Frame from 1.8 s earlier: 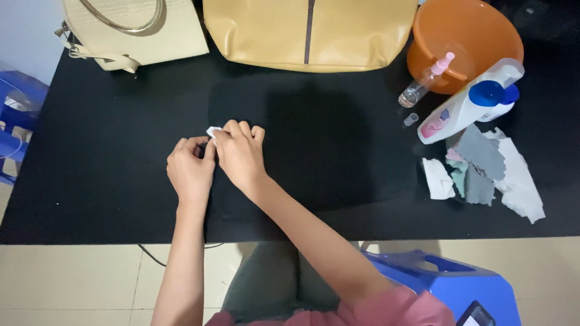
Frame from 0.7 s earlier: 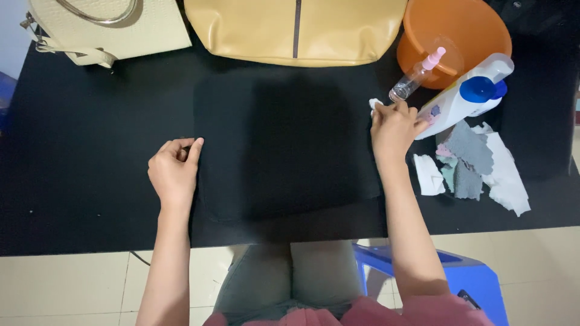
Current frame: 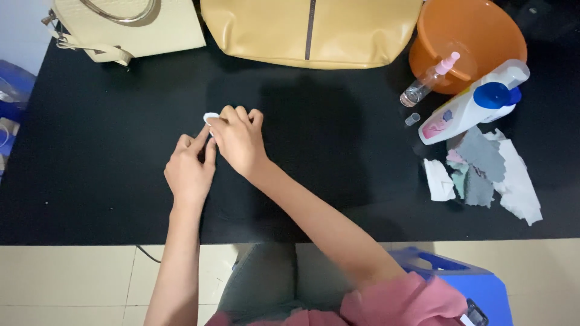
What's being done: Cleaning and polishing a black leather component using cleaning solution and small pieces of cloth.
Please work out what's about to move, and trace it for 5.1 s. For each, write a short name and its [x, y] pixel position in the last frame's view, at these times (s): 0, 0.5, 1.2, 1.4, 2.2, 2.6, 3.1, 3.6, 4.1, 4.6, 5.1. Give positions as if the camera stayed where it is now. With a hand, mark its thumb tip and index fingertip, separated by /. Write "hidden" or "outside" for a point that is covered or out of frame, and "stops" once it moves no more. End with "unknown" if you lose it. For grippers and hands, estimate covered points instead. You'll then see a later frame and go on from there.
small white wiping cloth: [211, 119] [285, 104] [360, 93] [278, 90] [354, 97] [392, 100] [215, 105] [316, 84] [373, 75] [207, 92] [317, 75]
right hand: [215, 129]/[212, 125] [285, 111]/[286, 114] [358, 99]/[359, 102] [280, 100]/[280, 101] [353, 107]/[353, 107] [385, 107]/[384, 101] [216, 113]/[214, 107] [312, 89]/[316, 93] [366, 79]/[368, 87] [210, 100]/[208, 96] [319, 75]/[324, 80]

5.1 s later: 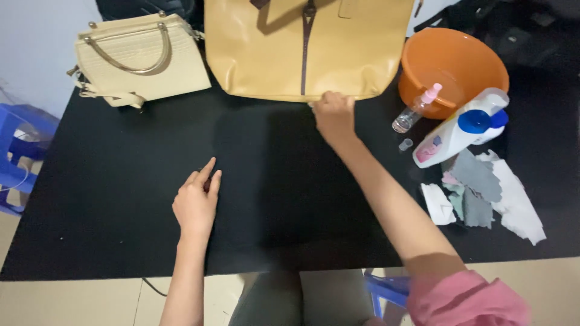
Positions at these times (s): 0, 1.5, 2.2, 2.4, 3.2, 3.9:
small white wiping cloth: [314, 106] [385, 203] [367, 120] [366, 113] [236, 163] [185, 170]
left hand: [218, 173]/[214, 162] [363, 234]/[367, 214] [362, 235]/[366, 215] [362, 234]/[366, 215] [204, 207]/[186, 193] [190, 216]/[183, 217]
right hand: [316, 106]/[320, 110] [383, 216]/[383, 204] [373, 119]/[368, 123] [369, 111]/[371, 115] [240, 167]/[232, 164] [190, 171]/[187, 172]

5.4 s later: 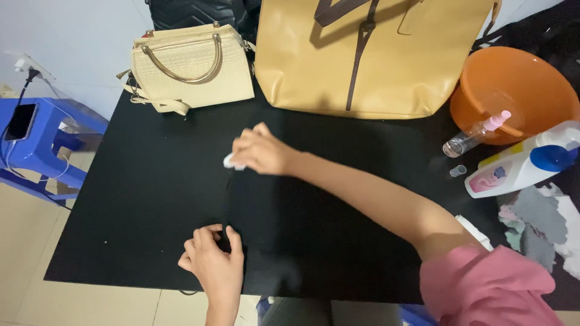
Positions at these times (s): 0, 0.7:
small white wiping cloth: [232, 162] [227, 191]
right hand: [235, 161]/[232, 165] [239, 190]/[234, 195]

